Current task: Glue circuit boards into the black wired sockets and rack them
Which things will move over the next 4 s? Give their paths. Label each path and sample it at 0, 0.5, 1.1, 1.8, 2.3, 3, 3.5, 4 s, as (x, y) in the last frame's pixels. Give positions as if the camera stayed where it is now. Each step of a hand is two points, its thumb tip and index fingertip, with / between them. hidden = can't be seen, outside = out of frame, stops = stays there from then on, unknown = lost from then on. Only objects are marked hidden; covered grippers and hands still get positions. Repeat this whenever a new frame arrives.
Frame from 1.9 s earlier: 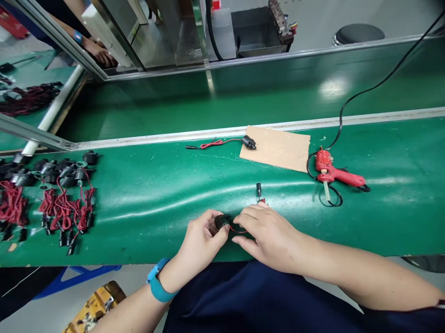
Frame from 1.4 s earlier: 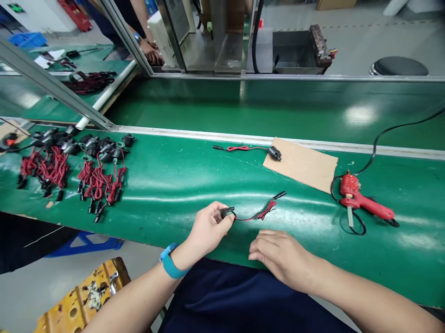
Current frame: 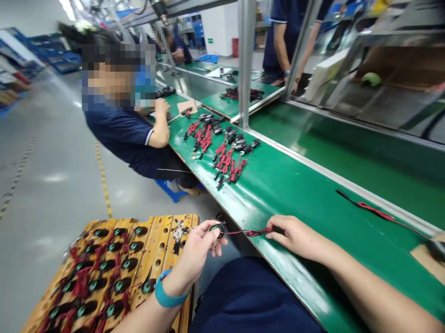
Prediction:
black socket with red wires: (217, 230) outside outside outside outside hidden hidden hidden
left hand: (220, 229)/(221, 229) outside outside outside outside (204, 245)/(204, 257) (254, 145)/(261, 140) (285, 174)/(284, 169)
right hand: (265, 235)/(268, 236) (218, 285)/(226, 285) (223, 274)/(233, 275) (229, 271)/(233, 271) (228, 273)/(229, 269) (321, 270)/(315, 268) (332, 259)/(323, 259) unknown

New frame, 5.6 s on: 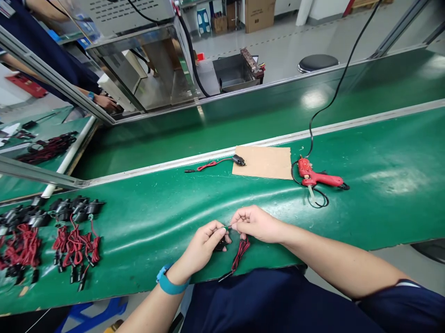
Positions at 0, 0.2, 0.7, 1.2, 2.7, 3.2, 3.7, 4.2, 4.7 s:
black socket with red wires: (221, 240) (221, 241) (179, 239) hidden (244, 215) stops
red hot glue gun: (312, 176) (312, 176) (312, 176) (307, 171) (274, 218) stops
left hand: (226, 229)/(227, 239) (226, 226)/(230, 240) (188, 223)/(189, 236) unknown
right hand: (230, 228)/(233, 230) (231, 227)/(234, 231) (279, 195)/(272, 185) (320, 180)/(309, 167) (283, 224)/(280, 222) (284, 224)/(283, 223) (286, 223)/(287, 224) (289, 222)/(293, 226) (287, 222)/(289, 224)

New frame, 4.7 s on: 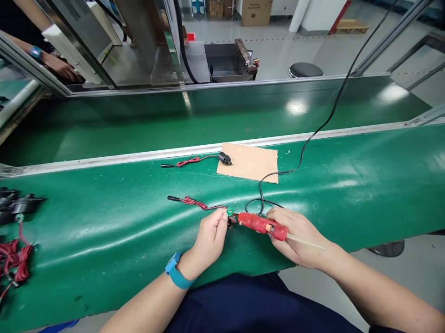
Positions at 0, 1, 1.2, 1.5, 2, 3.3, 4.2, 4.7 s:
black socket with red wires: (229, 220) (230, 219) (229, 218) (228, 216) (200, 244) (187, 272) stops
red hot glue gun: (261, 225) (259, 229) (257, 230) (251, 230) (276, 179) (278, 186) stops
left hand: (227, 214)/(230, 227) (227, 219)/(228, 230) (226, 219)/(228, 228) (224, 218)/(228, 225) (198, 231)/(209, 241) (197, 279)/(200, 272) (188, 275)/(193, 261) (188, 275)/(195, 270)
right hand: (271, 231)/(273, 232) (267, 235)/(267, 230) (268, 235)/(266, 230) (260, 238)/(257, 225) (283, 183)/(281, 177) (197, 270)/(201, 279) (193, 271)/(201, 278) (192, 273)/(203, 280)

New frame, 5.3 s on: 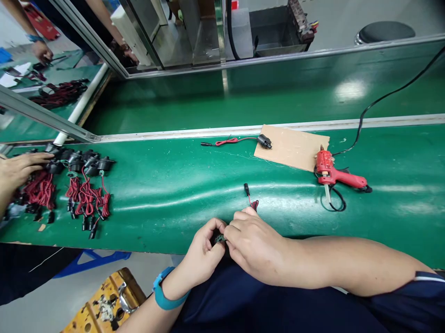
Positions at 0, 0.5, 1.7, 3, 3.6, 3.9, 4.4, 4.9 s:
black socket with red wires: (219, 240) (219, 240) (221, 234) (208, 217) (185, 233) (166, 252) outside outside
left hand: (223, 243)/(226, 239) (223, 241)/(224, 227) (222, 237)/(225, 215) (213, 219)/(211, 214) (188, 230)/(191, 223) (170, 249)/(176, 240) outside outside
right hand: (231, 243)/(230, 246) (227, 251)/(223, 240) (221, 242)/(215, 238) (221, 237)/(216, 211) (184, 249)/(175, 233) (172, 261)/(167, 258) outside (151, 308)/(159, 295)

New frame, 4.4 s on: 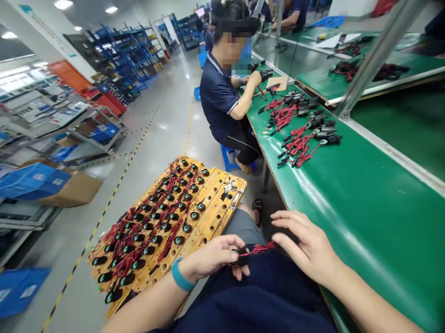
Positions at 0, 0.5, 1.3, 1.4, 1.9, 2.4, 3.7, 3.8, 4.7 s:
black socket with red wires: (240, 256) (127, 287) (172, 254) stops
left hand: (241, 257)/(245, 253) (127, 287)/(132, 284) (166, 252)/(164, 261) (160, 255)/(157, 261) (155, 263)/(155, 262) (151, 259)/(155, 262) (151, 236)/(152, 241) (160, 237)/(159, 243) (165, 239)/(163, 240)
right hand: (275, 236)/(273, 227) (268, 228)/(268, 228) (268, 233)/(269, 232) stops

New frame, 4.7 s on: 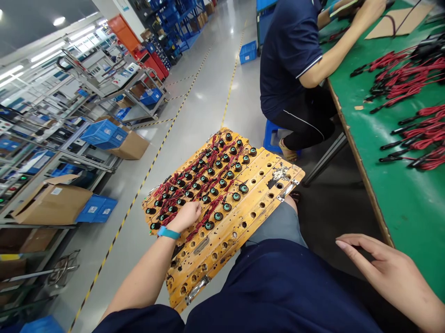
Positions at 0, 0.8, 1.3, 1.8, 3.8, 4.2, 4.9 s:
left hand: (204, 210)/(202, 210) (210, 214)/(209, 210) (206, 214)/(203, 215) (174, 207)/(173, 212) outside unknown

